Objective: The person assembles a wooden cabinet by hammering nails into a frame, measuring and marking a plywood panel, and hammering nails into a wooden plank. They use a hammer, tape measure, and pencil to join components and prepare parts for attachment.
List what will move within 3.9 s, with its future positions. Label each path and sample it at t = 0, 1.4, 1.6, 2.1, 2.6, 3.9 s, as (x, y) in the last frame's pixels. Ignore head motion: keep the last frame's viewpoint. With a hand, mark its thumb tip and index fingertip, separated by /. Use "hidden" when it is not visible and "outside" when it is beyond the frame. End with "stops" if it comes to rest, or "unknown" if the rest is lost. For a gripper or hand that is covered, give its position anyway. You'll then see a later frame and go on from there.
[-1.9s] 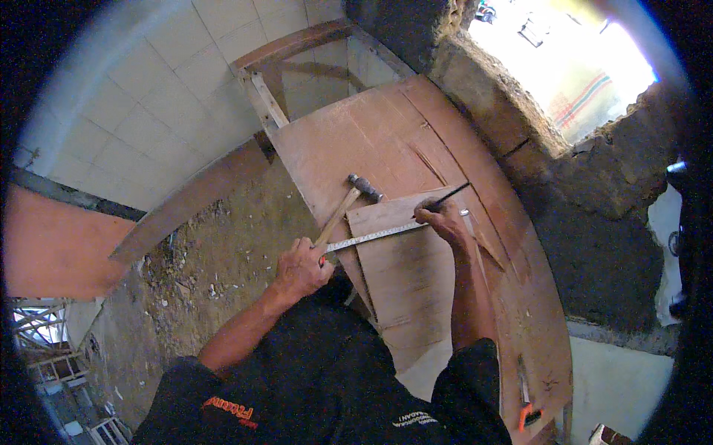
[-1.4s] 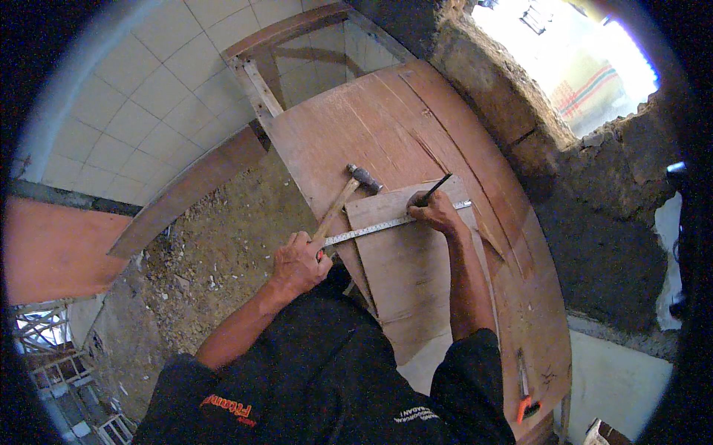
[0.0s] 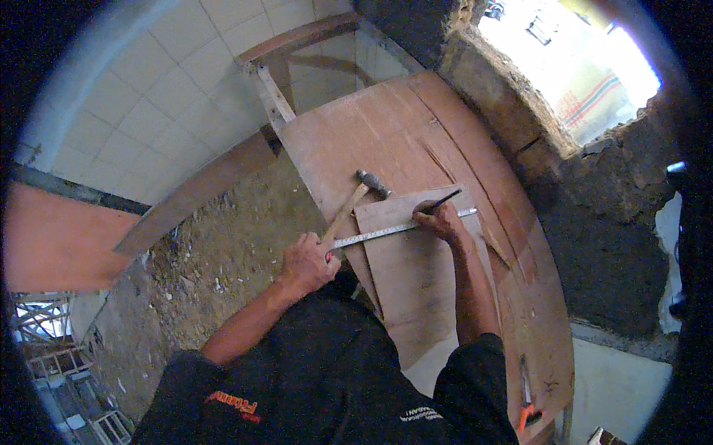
tape measure: (328, 255) (332, 260) (340, 263) (344, 274) (335, 278) (292, 266)
black pencil: (441, 200) (418, 276) (433, 285) (542, 300) (491, 277) (354, 227)
left hand: (332, 260)/(326, 248) (330, 248)/(345, 241) (339, 254)/(351, 238) (345, 273)/(355, 242) (334, 275)/(343, 250) (282, 252)/(290, 246)
right hand: (417, 216)/(417, 215) (413, 250)/(405, 249) (436, 252)/(426, 247) (562, 270)/(563, 265) (488, 236)/(493, 234) (349, 212)/(357, 202)

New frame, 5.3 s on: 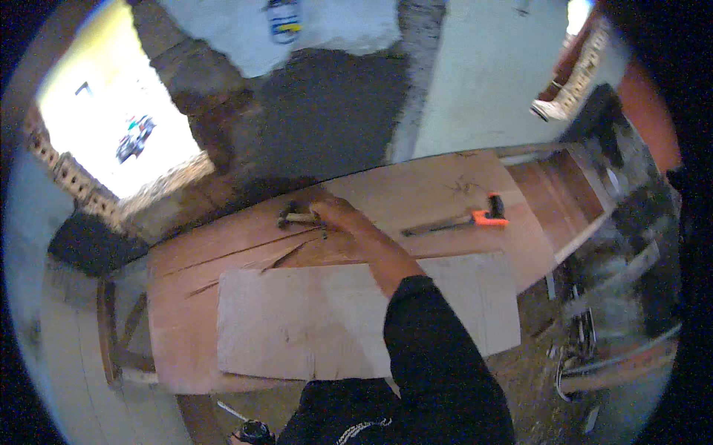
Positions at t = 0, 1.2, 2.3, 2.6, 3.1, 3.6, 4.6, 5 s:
tape measure: (255, 432) (272, 213) hidden hidden hidden hidden hidden hidden
black pencil: hidden outside (452, 439) (486, 429) (535, 408) (572, 386) (551, 345) (568, 309)
left hand: (237, 426)/(241, 420) (284, 218)/(276, 201) (517, 396)/(509, 395) (631, 322)/(629, 320) unknown
right hand: (308, 217)/(309, 218) outside (444, 437)/(448, 440) outside (515, 407)/(511, 412) (572, 377)/(569, 381) (558, 344)/(544, 346) (571, 318)/(562, 317)

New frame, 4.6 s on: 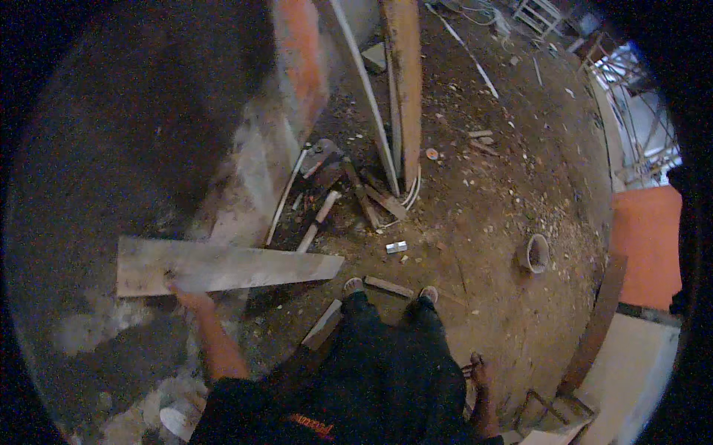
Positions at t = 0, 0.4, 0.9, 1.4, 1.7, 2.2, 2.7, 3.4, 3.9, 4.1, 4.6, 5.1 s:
black pencil: (479, 360) (446, 387) (431, 390) (479, 384) (515, 395) (532, 403) (529, 398) (537, 416) outside outside outside outside
long weathered wooden plank: (223, 267) (233, 255) (301, 147) (511, 290) (529, 276) (586, 290) (585, 325) (562, 336) (580, 327) (568, 337) (566, 381) (560, 378)
left hand: (179, 274)/(176, 265) (179, 257)/(181, 246) (285, 151)/(304, 113) (643, 322)/(633, 334) (655, 318)/(647, 328) (645, 311)/(643, 310) (631, 355)/(630, 349) (615, 364)/(623, 357) (627, 357)/(633, 349) (636, 336)/(640, 328) (620, 348)/(622, 342) (607, 367)/(606, 359)
right hand: (475, 355)/(473, 354) (449, 374)/(445, 374) (426, 382)/(423, 383) (476, 379)/(482, 377) (502, 385)/(517, 388) (541, 390)/(532, 390) (538, 384)/(530, 377) (544, 414)/(540, 416) outside/(469, 440) outside/(474, 444) outside outside

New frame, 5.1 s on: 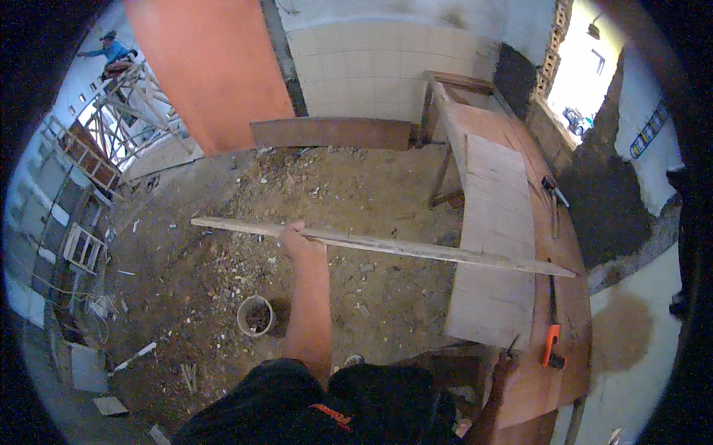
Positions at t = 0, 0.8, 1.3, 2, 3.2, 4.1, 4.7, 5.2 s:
black pencil: (513, 346) (516, 343) (510, 362) stops
wooden-handled hammer: (554, 209) (554, 209) (554, 209) (558, 203) (580, 284) (443, 364) (437, 340) (427, 372)
long weathered wooden plank: (373, 244) (418, 260) (385, 249) (387, 254) (374, 257) (338, 263) (327, 257) (329, 272)
left hand: (297, 222)/(294, 220) (299, 242)/(299, 236) (255, 231)/(255, 230) (277, 225)/(277, 227) (307, 284)/(292, 276) (311, 287)/(303, 271) (319, 294)/(312, 282) (320, 309)/(312, 297)
right hand: (504, 352)/(505, 354) (508, 355)/(512, 356) (552, 257)/(552, 264) (556, 218)/(556, 220) (549, 315)/(542, 319) (466, 341)/(465, 327) (463, 316)/(463, 303) (453, 336)/(450, 324)

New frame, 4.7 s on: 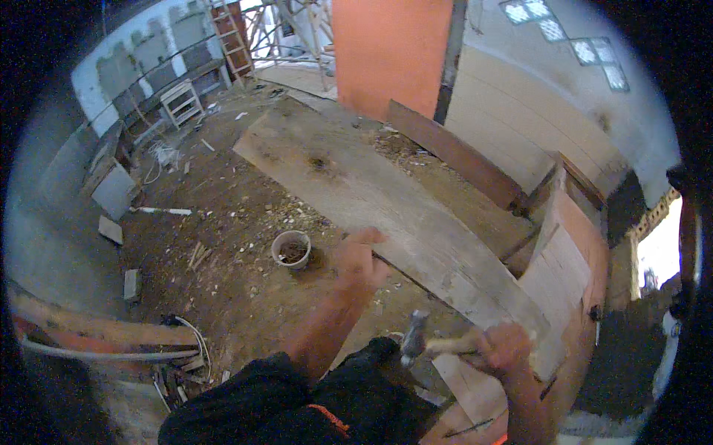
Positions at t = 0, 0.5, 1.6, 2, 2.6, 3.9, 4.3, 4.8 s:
wooden-handled hammer: (442, 345) (416, 366) (440, 319) (450, 352) (481, 397) (378, 342) (299, 315) (255, 316)
long weathered wooden plank: (401, 226) (399, 233) (397, 246) (397, 254) (400, 271) (261, 289) (253, 291) (228, 314)
left hand: (374, 249)/(375, 237) (371, 256)/(372, 242) (357, 259)/(357, 256) (359, 271)/(356, 257) (360, 283)/(363, 257) (216, 322)/(226, 306) (210, 330)/(224, 315) (199, 348)/(210, 332)
right hand: (469, 351)/(478, 338) (450, 360)/(457, 346) (433, 346)/(426, 348) (423, 367)/(425, 360) (446, 406)/(442, 401) (326, 356)/(337, 354) (303, 346)/(316, 352) (266, 344)/(282, 335)

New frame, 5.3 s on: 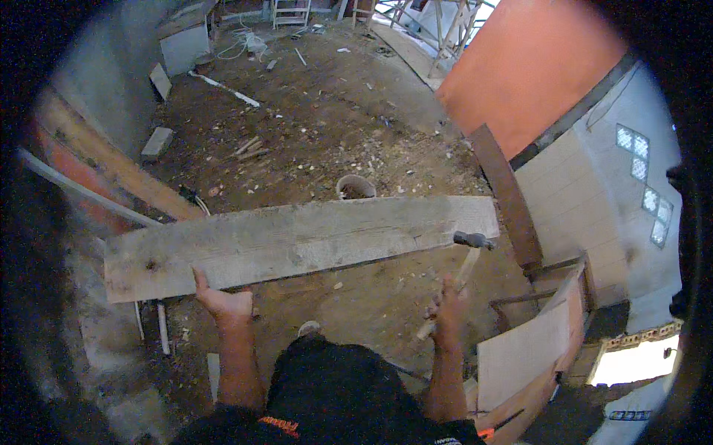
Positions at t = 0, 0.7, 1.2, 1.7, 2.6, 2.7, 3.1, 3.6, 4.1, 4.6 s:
wooden-handled hammer: (465, 268) (401, 355) (396, 332) (398, 320) (392, 337) (393, 325) (406, 312) (366, 345) (380, 319) (383, 337)
long weathered wooden plank: (295, 241) (278, 270) (317, 265) (354, 231) (380, 251) (378, 250) (368, 249) (363, 261) (352, 261) (350, 262)
left hand: (195, 265)/(210, 249) (286, 272)/(286, 271) (318, 275)/(302, 254) (348, 209)/(331, 181) (407, 217)/(396, 221) (408, 223)/(395, 222) (398, 224)/(384, 222) (391, 228)/(379, 227) (384, 228)/(373, 229) (376, 223)/(362, 228)
right hand: (444, 278)/(442, 292) (389, 359)/(390, 368) (381, 347)/(384, 348) (383, 337)/(389, 338) (384, 341)/(398, 328) (389, 336)/(406, 325) (396, 325)/(415, 316) (378, 345)/(395, 335) (404, 326)/(413, 325) (372, 350)/(389, 338)

